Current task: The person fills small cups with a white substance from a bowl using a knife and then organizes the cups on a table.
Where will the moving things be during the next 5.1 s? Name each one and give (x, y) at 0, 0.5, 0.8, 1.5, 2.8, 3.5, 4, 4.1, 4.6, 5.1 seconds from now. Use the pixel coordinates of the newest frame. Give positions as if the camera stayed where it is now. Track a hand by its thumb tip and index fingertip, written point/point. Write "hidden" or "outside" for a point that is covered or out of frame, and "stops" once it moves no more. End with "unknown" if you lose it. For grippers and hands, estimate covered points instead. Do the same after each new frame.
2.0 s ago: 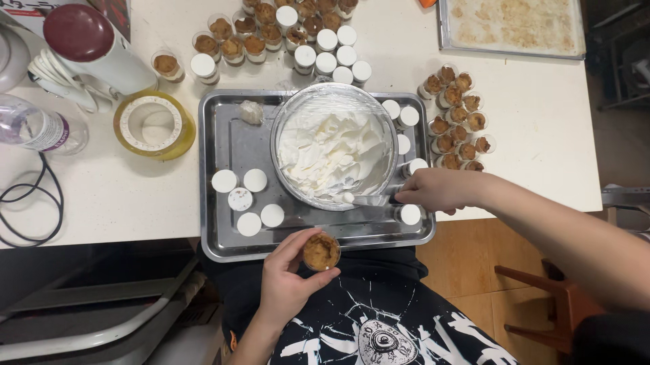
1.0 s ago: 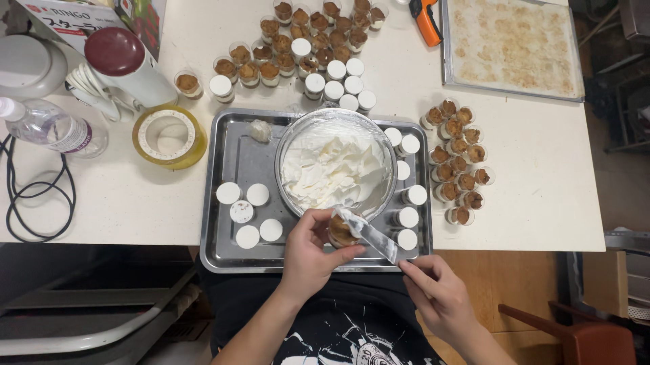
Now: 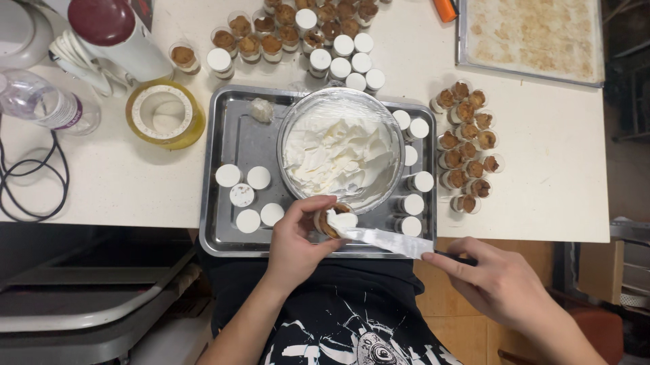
small clear dessert cup: (336, 221) (304, 214) (301, 219) (344, 205) (344, 221) (347, 223) (346, 224) (345, 222) (332, 206) (332, 195)
black-handled knife: (409, 246) (388, 167) (362, 179) (396, 213) (413, 248) (422, 241) (417, 247) (417, 245) (398, 223) (383, 226)
left hand: (344, 241)/(331, 203) (317, 230)/(300, 197) (314, 236)/(297, 202) (349, 225)/(339, 190) (346, 244)/(343, 200) (346, 244)/(345, 201) (350, 247)/(346, 203) (348, 244)/(344, 203) (339, 223)/(325, 191) (342, 210)/(322, 183)
right hand: (451, 274)/(426, 252) (396, 176)/(397, 169) (369, 184)/(365, 184) (412, 256)/(408, 229) (446, 280)/(430, 254) (458, 276)/(443, 248) (448, 281)/(435, 252) (448, 280)/(437, 252) (418, 260)/(412, 232) (402, 267)/(399, 236)

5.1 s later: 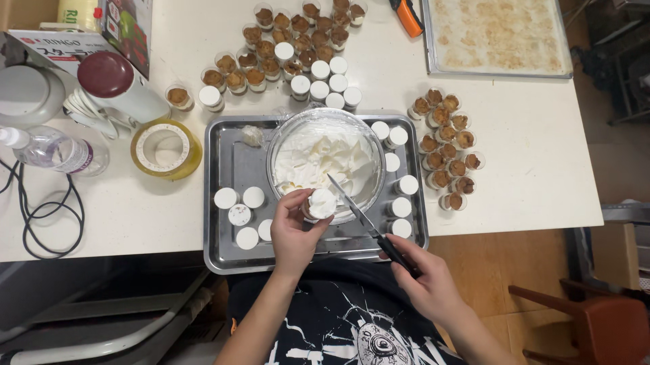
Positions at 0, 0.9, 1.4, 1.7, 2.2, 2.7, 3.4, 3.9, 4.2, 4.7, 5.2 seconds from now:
small clear dessert cup: (320, 205) (315, 202) (328, 209) (305, 202) (320, 213) (308, 211) (320, 231) (326, 246) (327, 249) (320, 207) (324, 216)
black-handled knife: (372, 229) (389, 224) (368, 225) (385, 231) (359, 244) (381, 226) (358, 231) (365, 241) (372, 245) (371, 224) (364, 227)
left hand: (331, 218)/(309, 195) (323, 219)/(310, 194) (319, 219)/(325, 195) (284, 201)/(310, 195) (301, 197)/(321, 201) (292, 197)/(314, 205) (313, 209)/(324, 223) (325, 225)/(331, 241) (328, 231)/(331, 241) (321, 223)/(323, 198) (337, 231)/(314, 205)
right hand: (394, 267)/(388, 238) (401, 252)/(399, 229) (391, 253)/(387, 233) (408, 263)/(403, 242) (391, 268)/(380, 246) (398, 256)/(389, 237) (391, 256)/(379, 234) (396, 258)/(381, 239) (403, 256)/(388, 240) (394, 254)/(383, 235) (386, 256)/(373, 238)

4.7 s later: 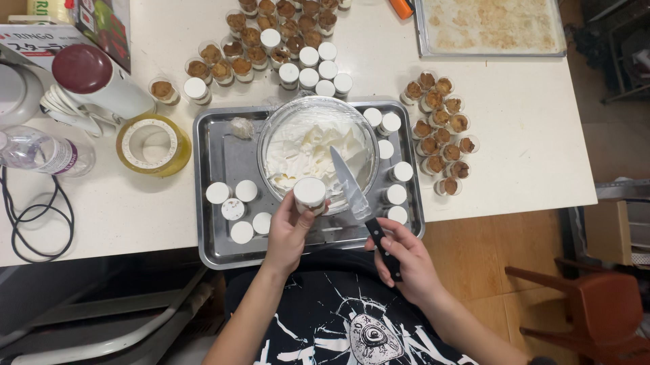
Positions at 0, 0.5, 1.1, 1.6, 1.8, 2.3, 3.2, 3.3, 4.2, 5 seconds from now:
small clear dessert cup: (310, 196) (314, 205) (306, 207) (310, 206) (320, 210) (287, 201) (310, 206) (313, 206) (314, 211) (296, 213)
black-handled knife: (363, 211) (355, 214) (345, 222) (362, 213) (356, 215) (369, 229) (360, 223) (360, 222) (350, 224) (360, 256)
left hand: (311, 211)/(312, 186) (328, 219)/(303, 194) (327, 220)/(290, 200) (324, 220)/(297, 198) (332, 229)/(310, 205) (303, 213)/(273, 196) (315, 225)/(303, 191) (315, 224)/(305, 193) (295, 192)/(326, 202) (288, 191)/(311, 216)
right hand: (387, 240)/(375, 221) (378, 242)/(365, 225) (371, 247)/(356, 233) (383, 252)/(372, 231) (372, 247)/(373, 224) (391, 262)/(386, 239) (390, 260)/(379, 237) (387, 260)/(378, 235) (377, 254)/(372, 234) (395, 267)/(375, 255)

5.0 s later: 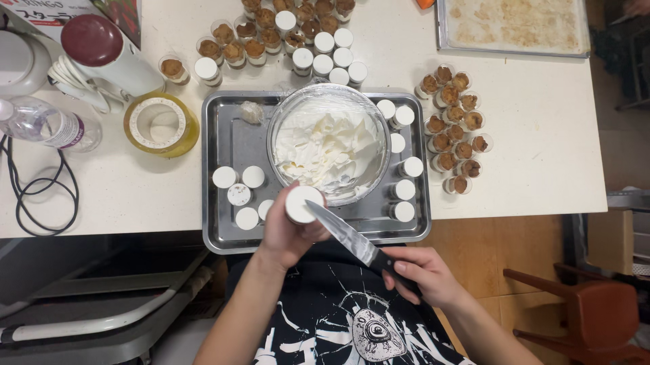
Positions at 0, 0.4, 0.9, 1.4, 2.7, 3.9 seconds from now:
small clear dessert cup: (304, 205) (303, 205) (311, 206) (299, 209) (307, 213) (318, 217)
black-handled knife: (366, 251) (381, 223) (355, 249) (383, 212) (387, 231) (422, 232)
left hand: (296, 182)/(319, 209) (285, 181)/(310, 199) (287, 187)/(314, 191) (288, 187)/(304, 217) (299, 189)/(319, 220) (305, 190)/(321, 218)
right hand: (401, 264)/(381, 251) (410, 264)/(399, 239) (386, 274)/(377, 251) (414, 230)/(403, 214) (417, 249)/(414, 236) (440, 252)/(437, 232)

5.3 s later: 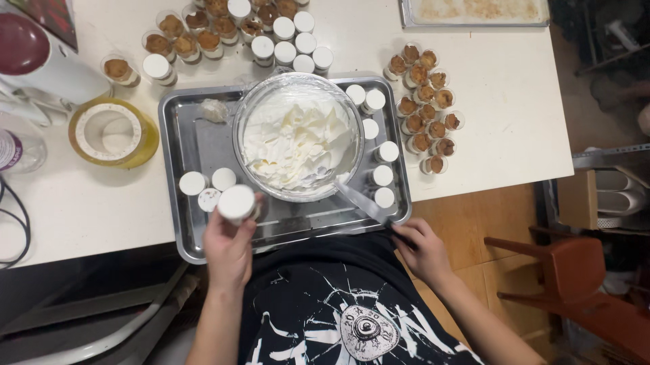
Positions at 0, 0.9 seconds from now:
small clear dessert cup: (237, 205) (207, 236)
black-handled knife: (378, 214) (416, 175)
left hand: (253, 219)/(239, 192) (224, 242)/(190, 226)
right hand: (394, 240)/(394, 227) (405, 198)/(401, 210)

